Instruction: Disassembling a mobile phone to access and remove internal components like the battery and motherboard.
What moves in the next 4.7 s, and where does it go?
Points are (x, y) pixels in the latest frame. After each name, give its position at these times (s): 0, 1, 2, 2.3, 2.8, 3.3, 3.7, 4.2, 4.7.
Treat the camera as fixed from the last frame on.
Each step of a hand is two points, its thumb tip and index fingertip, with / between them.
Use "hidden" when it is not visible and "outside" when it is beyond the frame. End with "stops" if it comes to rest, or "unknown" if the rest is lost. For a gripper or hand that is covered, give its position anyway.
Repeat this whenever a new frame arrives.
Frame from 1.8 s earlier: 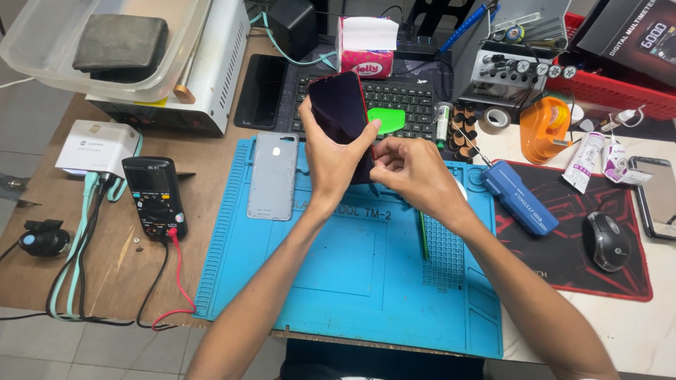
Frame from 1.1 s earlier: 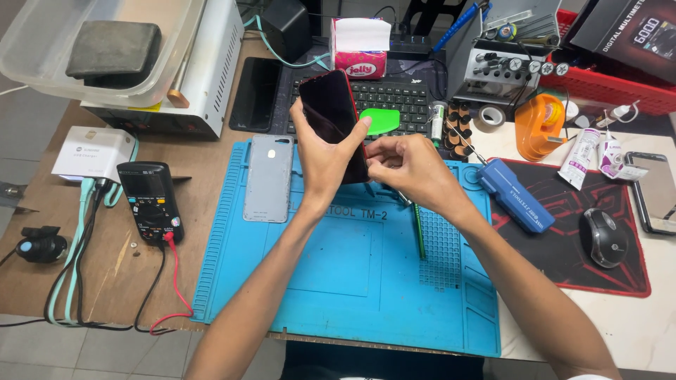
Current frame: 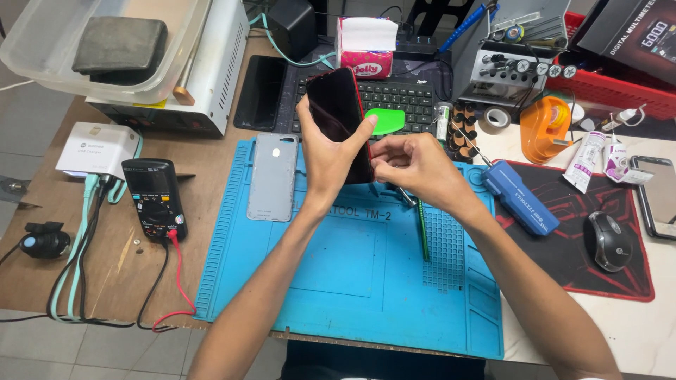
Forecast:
red-framed smartphone: (342, 120) (342, 121) (340, 123) (339, 124) (351, 138) stops
green plastic pry card: (384, 120) (384, 120) (384, 120) (384, 120) (384, 120) (385, 126) (381, 132) (388, 134) (388, 132)
left hand: (374, 118)/(318, 84) (375, 118)/(319, 84) (377, 121)/(312, 83) (373, 117)/(317, 85) (381, 122)/(347, 108) stops
right hand: (369, 171)/(361, 161) (373, 171)/(365, 162) (370, 169)/(365, 163) (371, 167)/(365, 161) (385, 140)/(389, 106) (373, 147)/(373, 126) (379, 150)/(380, 140) (378, 156)/(382, 152) (381, 145)/(384, 108)

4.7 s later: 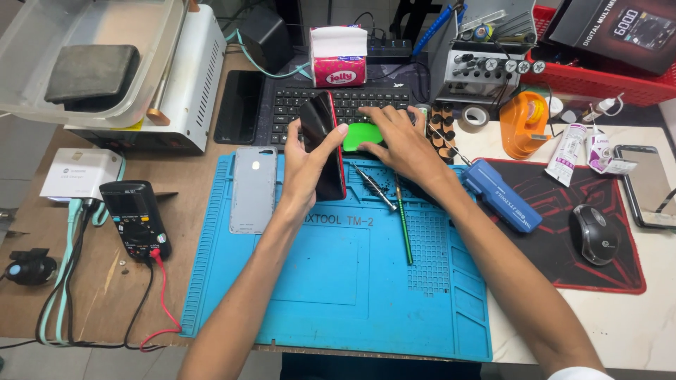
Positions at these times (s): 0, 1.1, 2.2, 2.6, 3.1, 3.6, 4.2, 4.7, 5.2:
red-framed smartphone: (324, 145) (322, 142) (308, 142) (334, 152) (350, 156) (349, 162) (348, 163) (350, 160) (352, 169)
green plastic pry card: (362, 135) (363, 136) (367, 161) (379, 152) (402, 138) (391, 147) (394, 148) (399, 149) (404, 144)
left hand: (348, 127)/(319, 113) (340, 124)/(319, 116) (337, 118)/(291, 119) (331, 134)/(317, 141) (372, 149)/(337, 139) (363, 151)/(339, 110) (370, 161)/(357, 130) (370, 162)/(357, 136) (376, 163)/(353, 139)
right hand: (360, 148)/(360, 111) (361, 145)/(367, 136) (354, 157)/(355, 155) (368, 145)/(364, 139) (384, 131)/(383, 127) (374, 140)/(375, 134) (377, 139)/(374, 134) (374, 141)/(370, 137) (380, 143)/(374, 139)

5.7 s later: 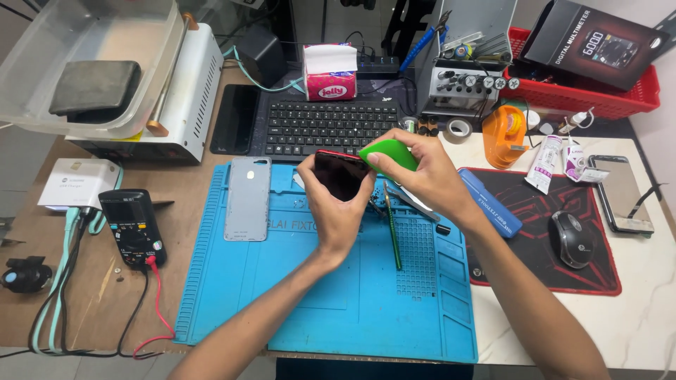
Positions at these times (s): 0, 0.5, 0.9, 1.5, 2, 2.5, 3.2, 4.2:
green plastic pry card: (390, 155) (392, 155) (386, 163) (389, 157) (391, 154) (395, 153) (403, 151) (414, 149)
left hand: (373, 172)/(325, 153) (376, 169)/(333, 131) (375, 178)/(341, 143) (392, 187)/(354, 143) (391, 189)/(357, 143) (392, 191)/(363, 143) (391, 204)/(376, 152) (388, 192)/(365, 146)
right hand: (370, 153)/(363, 151) (371, 154)/(365, 149) (369, 158)/(362, 156) (374, 153)/(367, 151) (377, 151)/(372, 148) (379, 150)/(373, 146) (385, 157)/(380, 156) (390, 153)/(383, 150)

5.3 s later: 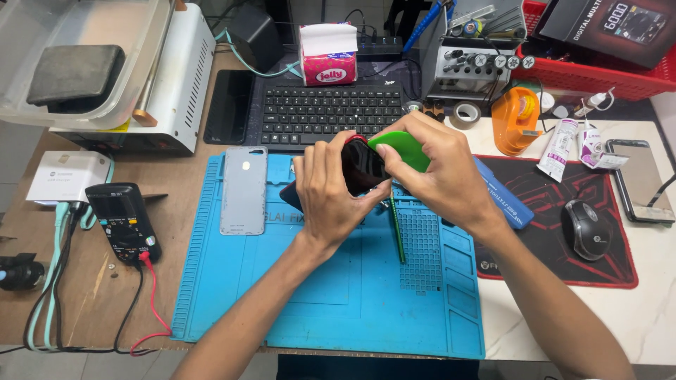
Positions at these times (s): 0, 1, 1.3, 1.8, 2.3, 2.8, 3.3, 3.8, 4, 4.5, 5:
red-framed smartphone: (342, 175) (342, 186) (345, 188) (354, 192) (359, 187) (344, 183) (342, 181) (340, 185) (342, 185) (348, 192) (338, 190)
green plastic pry card: (400, 149) (385, 151) (390, 151) (399, 149) (409, 166) (380, 166) (363, 166) (361, 171) (361, 167) (365, 162) (450, 120)
left hand: (393, 173)/(353, 134) (395, 177)/(354, 147) (394, 183)/(358, 152) (404, 194)/(371, 158) (392, 181)/(354, 161) (382, 170)/(340, 159) (370, 167)/(343, 160) (374, 168)/(346, 165) (375, 167)/(347, 168) (392, 176)/(359, 172) (333, 156)/(383, 140)
right hand: (382, 145)/(374, 141) (372, 145)/(367, 142) (378, 147)/(371, 144) (383, 153)/(378, 152) (385, 170)/(381, 164) (376, 173)/(372, 163) (363, 165)/(355, 156) (359, 163)/(347, 155) (361, 162)/(349, 157) (373, 165)/(363, 163) (423, 105)/(425, 108)

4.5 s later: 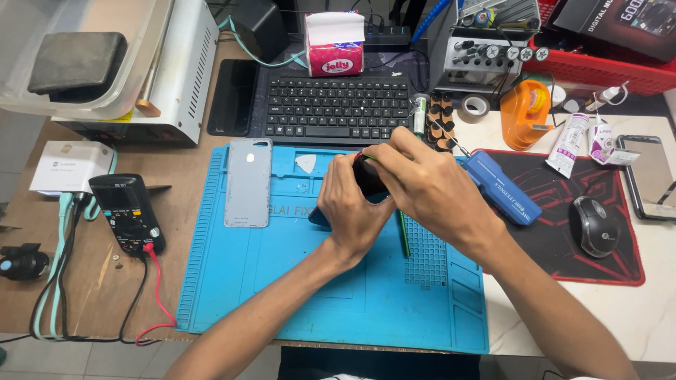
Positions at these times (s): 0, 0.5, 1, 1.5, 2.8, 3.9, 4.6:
red-framed smartphone: (354, 187) (344, 184) (334, 186) (335, 187) (363, 158) (383, 121) (301, 130)
green plastic pry card: (372, 156) (461, 114) (459, 111) (454, 114) (441, 119) (440, 124) (386, 143)
left hand: (398, 171)/(365, 167) (339, 150)/(390, 134) (300, 129)/(394, 137) (302, 128)/(397, 140) (398, 178)/(365, 99) (339, 120)/(310, 113) (322, 113)/(286, 116)
right hand: (380, 160)/(370, 158) (434, 99)/(435, 101) (437, 93)/(441, 100) (429, 99)/(435, 103) (421, 117)/(399, 92) (401, 120)/(403, 102) (367, 142)/(363, 130)

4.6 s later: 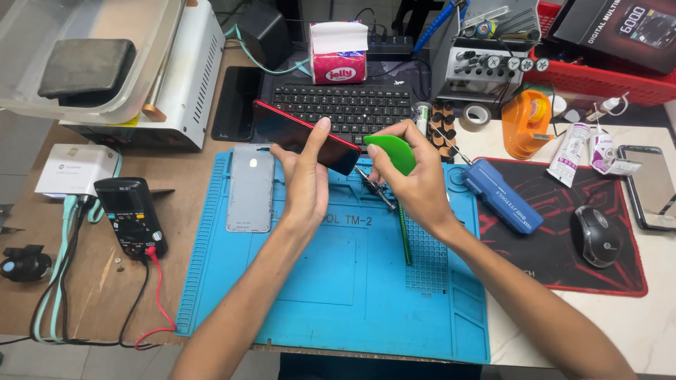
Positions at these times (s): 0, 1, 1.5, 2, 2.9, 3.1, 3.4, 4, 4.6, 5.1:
red-framed smartphone: (307, 138) (305, 153) (304, 163) (311, 144) (323, 150) (321, 153) (318, 154) (328, 156) (342, 153) (332, 155)
green plastic pry card: (392, 153) (380, 162) (368, 166) (382, 155) (393, 188) (391, 188) (387, 193) (387, 193) (381, 148) (381, 164)
left hand: (329, 122)/(293, 125) (316, 129)/(288, 144) (323, 125)/(270, 170) (329, 130)/(285, 144) (353, 126)/(297, 122) (347, 130)/(307, 128) (343, 130)/(302, 128) (323, 135)/(311, 135) (327, 124)/(309, 131) (307, 119)/(283, 126)
right hand: (374, 151)/(370, 140) (365, 155)/(363, 149) (362, 161)/(357, 157) (361, 156)/(361, 151) (376, 180)/(373, 177) (373, 181)/(371, 180) (371, 183)/(368, 183) (372, 183)/(370, 182) (367, 143)/(365, 139) (367, 154)/(363, 154)

